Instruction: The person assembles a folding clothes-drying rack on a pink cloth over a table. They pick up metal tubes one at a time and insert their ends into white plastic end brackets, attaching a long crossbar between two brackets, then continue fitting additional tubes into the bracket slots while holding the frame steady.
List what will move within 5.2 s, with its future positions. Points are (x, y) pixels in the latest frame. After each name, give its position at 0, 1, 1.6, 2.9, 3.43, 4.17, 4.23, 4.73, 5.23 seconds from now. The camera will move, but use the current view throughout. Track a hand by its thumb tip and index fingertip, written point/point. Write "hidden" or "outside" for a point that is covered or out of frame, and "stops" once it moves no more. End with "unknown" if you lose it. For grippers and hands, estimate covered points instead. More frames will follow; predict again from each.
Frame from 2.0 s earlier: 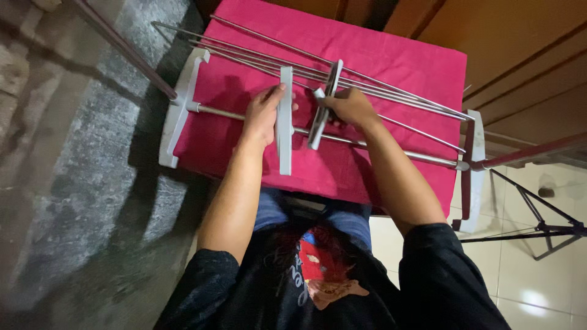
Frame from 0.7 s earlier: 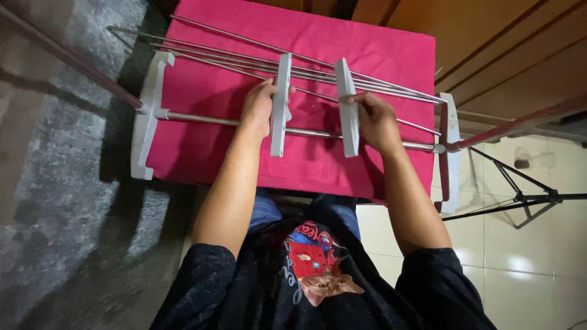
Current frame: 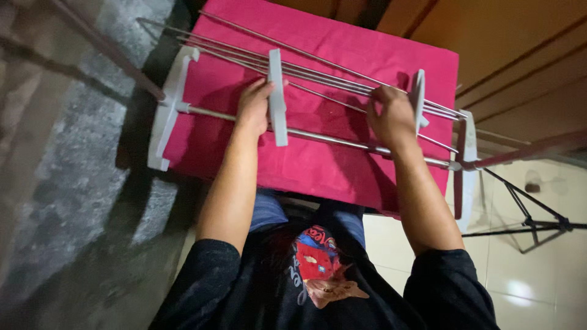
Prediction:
white plastic bracket with holes: (277, 97) (243, 72) (251, 85) (256, 94) (255, 94) (257, 93) (257, 94) (247, 80) (268, 62)
thin metal rod: (321, 95) (289, 45) (316, 48) (293, 64) (310, 48) stops
thin metal rod: hidden hidden hidden hidden (325, 73) (305, 50) (302, 46) (291, 10) (416, 104)
left hand: (272, 81)/(280, 78) (232, 65)/(239, 67) (241, 77)/(249, 80) (246, 85)/(257, 85) (245, 85)/(254, 88) (247, 88)/(257, 87) (249, 89)/(258, 85) (236, 80)/(248, 79) (256, 71)/(267, 62)
right hand: (372, 103)/(378, 94) (350, 81)/(351, 72) (324, 47)/(323, 43) (292, 72)/(298, 63) (294, 69)/(296, 61) (287, 46)/(289, 39) (286, 40)/(289, 34) outside outside

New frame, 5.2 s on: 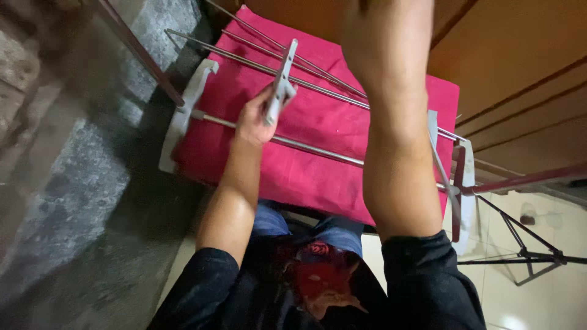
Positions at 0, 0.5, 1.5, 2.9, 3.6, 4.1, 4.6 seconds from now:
white plastic bracket with holes: (282, 82) (259, 54) (258, 61) (289, 60) (305, 60) (316, 100) hidden
thin metal rod: (424, 128) (375, 178) (392, 193) (373, 193) (385, 188) (417, 123) outside
left hand: (269, 89)/(280, 83) (244, 61)/(254, 57) (246, 58)/(250, 47) (269, 69)/(277, 46) (282, 75)/(290, 53) (295, 98)/(296, 90) (395, 3)/outside
right hand: outside (357, 167)/(349, 146) (360, 181)/(350, 162) (326, 161)/(323, 161) (322, 143)/(323, 154) (323, 129)/(327, 131) (265, 126)/(264, 97)

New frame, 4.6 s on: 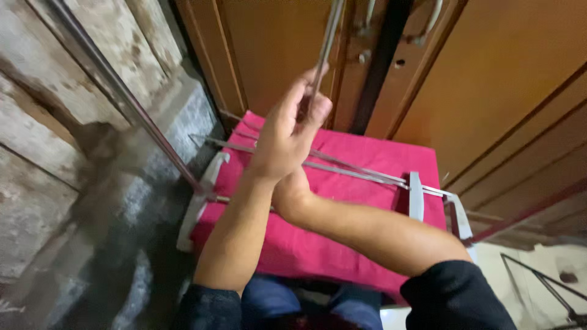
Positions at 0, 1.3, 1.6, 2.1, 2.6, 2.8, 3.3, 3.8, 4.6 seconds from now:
white plastic bracket with holes: hidden (246, 139) (232, 128) (244, 137) (252, 143) (245, 142) stops
white plastic bracket with holes: (415, 197) (412, 170) (432, 173) (468, 223) (435, 216) (430, 216) (393, 192) (390, 192) (408, 190)
thin metal rod: (316, 82) (353, 85) (377, 147) (384, 195) (379, 216) (361, 216) (353, 217) stops
left hand: (324, 102)/(324, 71) (354, 91)/(341, 110) (374, 150)/(355, 154) (368, 196)/(356, 195) (367, 217)/(357, 213) (360, 220)/(350, 217) (359, 223)/(349, 220) stops
right hand: (266, 190)/(263, 168) (400, 188)/(400, 181) (436, 191)/(418, 169) (433, 217)/(440, 196) (437, 206)/(435, 197) (426, 210)/(430, 196) (436, 209)/(435, 198) (394, 188)/(400, 180) (427, 208)/(442, 200)

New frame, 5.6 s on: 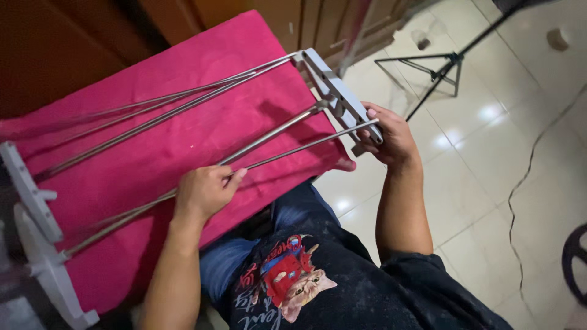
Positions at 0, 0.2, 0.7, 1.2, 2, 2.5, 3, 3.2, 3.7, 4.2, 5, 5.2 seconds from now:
white plastic bracket with holes: (30, 192) (46, 187) (53, 186) (52, 187) (49, 184) (47, 185) (45, 188) (46, 196) (44, 194) (44, 195) (47, 192) (50, 187)
white plastic bracket with holes: (342, 96) (356, 101) (390, 98) (370, 96) (371, 93) (367, 95) (368, 90) (368, 88) (370, 94) (369, 91) (366, 103) (370, 96)
thin metal rod: (229, 175) (230, 176) (229, 184) (227, 182) (229, 183) (228, 184) (225, 188) (223, 189) (222, 188) (223, 187) stops
left hand: (244, 172)/(226, 184) (244, 173)/(226, 185) (247, 180)/(226, 192) (250, 178)/(230, 188) (250, 180)/(231, 191) (251, 181)/(230, 193) (278, 177)/(263, 181) (283, 174)/(265, 183) (284, 174)/(264, 182) (285, 175)/(265, 183) (291, 177)/(272, 185) (292, 177)/(273, 185)
right hand: (372, 108)/(353, 106) (390, 116)/(370, 112) (408, 120)/(395, 114) (386, 116)/(374, 108) (389, 115)/(374, 107) (385, 117)/(371, 109) (383, 115)/(372, 107) (381, 118)/(375, 107) (382, 118)/(372, 110) (383, 121)/(376, 111) (380, 109)/(370, 116) (379, 107)/(372, 114)

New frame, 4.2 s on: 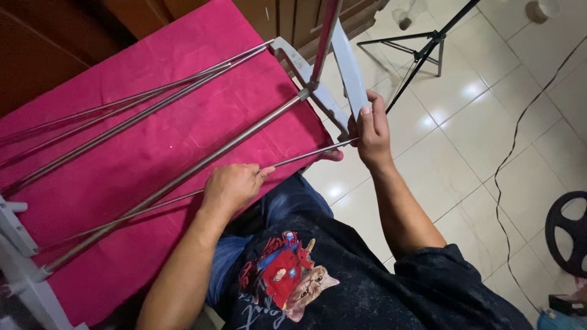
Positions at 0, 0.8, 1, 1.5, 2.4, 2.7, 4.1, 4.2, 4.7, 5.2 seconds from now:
white plastic bracket with holes: (12, 220) (15, 217) (17, 211) (7, 198) (1, 184) outside (40, 270) (38, 271) (32, 289) (24, 296)
white plastic bracket with holes: (350, 75) (348, 87) (352, 80) (355, 84) (366, 74) (375, 72) (334, 74) (334, 68) (301, 111) (301, 111)
thin metal rod: (209, 189) (210, 192) (214, 190) (211, 190) (226, 181) (231, 200) (232, 212) (230, 213) (232, 221) (219, 227)
left hand: (272, 170)/(252, 180) (279, 171)/(260, 181) (279, 171)/(261, 181) (282, 170)/(263, 178) (39, 222)/(8, 229) (33, 261)/(6, 268) (75, 297)/(59, 302) (71, 294)/(56, 301) (69, 310)/(45, 324) (61, 314)/(36, 329)
right hand: (367, 105)/(359, 95) (363, 92)/(353, 101) (362, 90)/(355, 98) (366, 99)/(361, 105) (363, 97)/(371, 87) (376, 96)/(383, 92) (342, 96)/(344, 77) (346, 95)/(347, 75) (277, 100)/(275, 97) (97, 141)/(91, 134)

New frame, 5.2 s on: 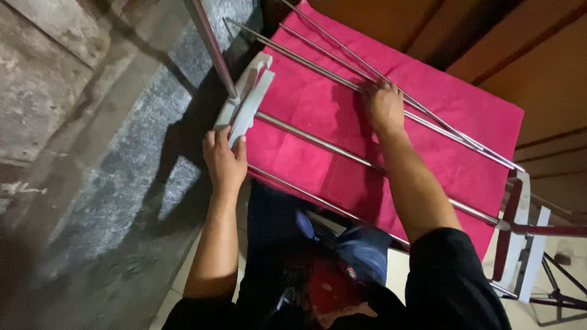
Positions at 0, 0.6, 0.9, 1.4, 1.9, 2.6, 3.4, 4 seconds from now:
white plastic bracket with holes: (250, 108) (251, 108) (251, 109) (255, 107) (257, 114) (250, 101) (250, 92) (250, 95)
white plastic bracket with holes: (535, 254) (535, 254) (535, 254) (476, 270) (426, 285) (482, 272) (559, 255) (551, 287)
thin metal rod: (362, 223) (365, 223) (363, 225) (352, 225) (332, 235) (341, 226) (371, 213) (377, 228)
thin metal rod: (367, 92) (366, 81) (394, 92) (420, 191) (411, 223) (395, 220) (412, 216) (401, 207)
left hand: (243, 138)/(229, 128) (244, 138)/(230, 127) (239, 137)/(230, 126) (231, 132)/(231, 122) (230, 131)/(232, 124) (232, 123)/(232, 131) (230, 108)/(236, 115) (228, 109)/(238, 120)
right hand: (367, 91)/(369, 84) (369, 86)/(374, 84) (383, 84)/(387, 82) (424, 202)/(427, 195) (415, 229)/(413, 220) (422, 240)/(418, 229) (427, 226)/(427, 217) (410, 215)/(411, 208)

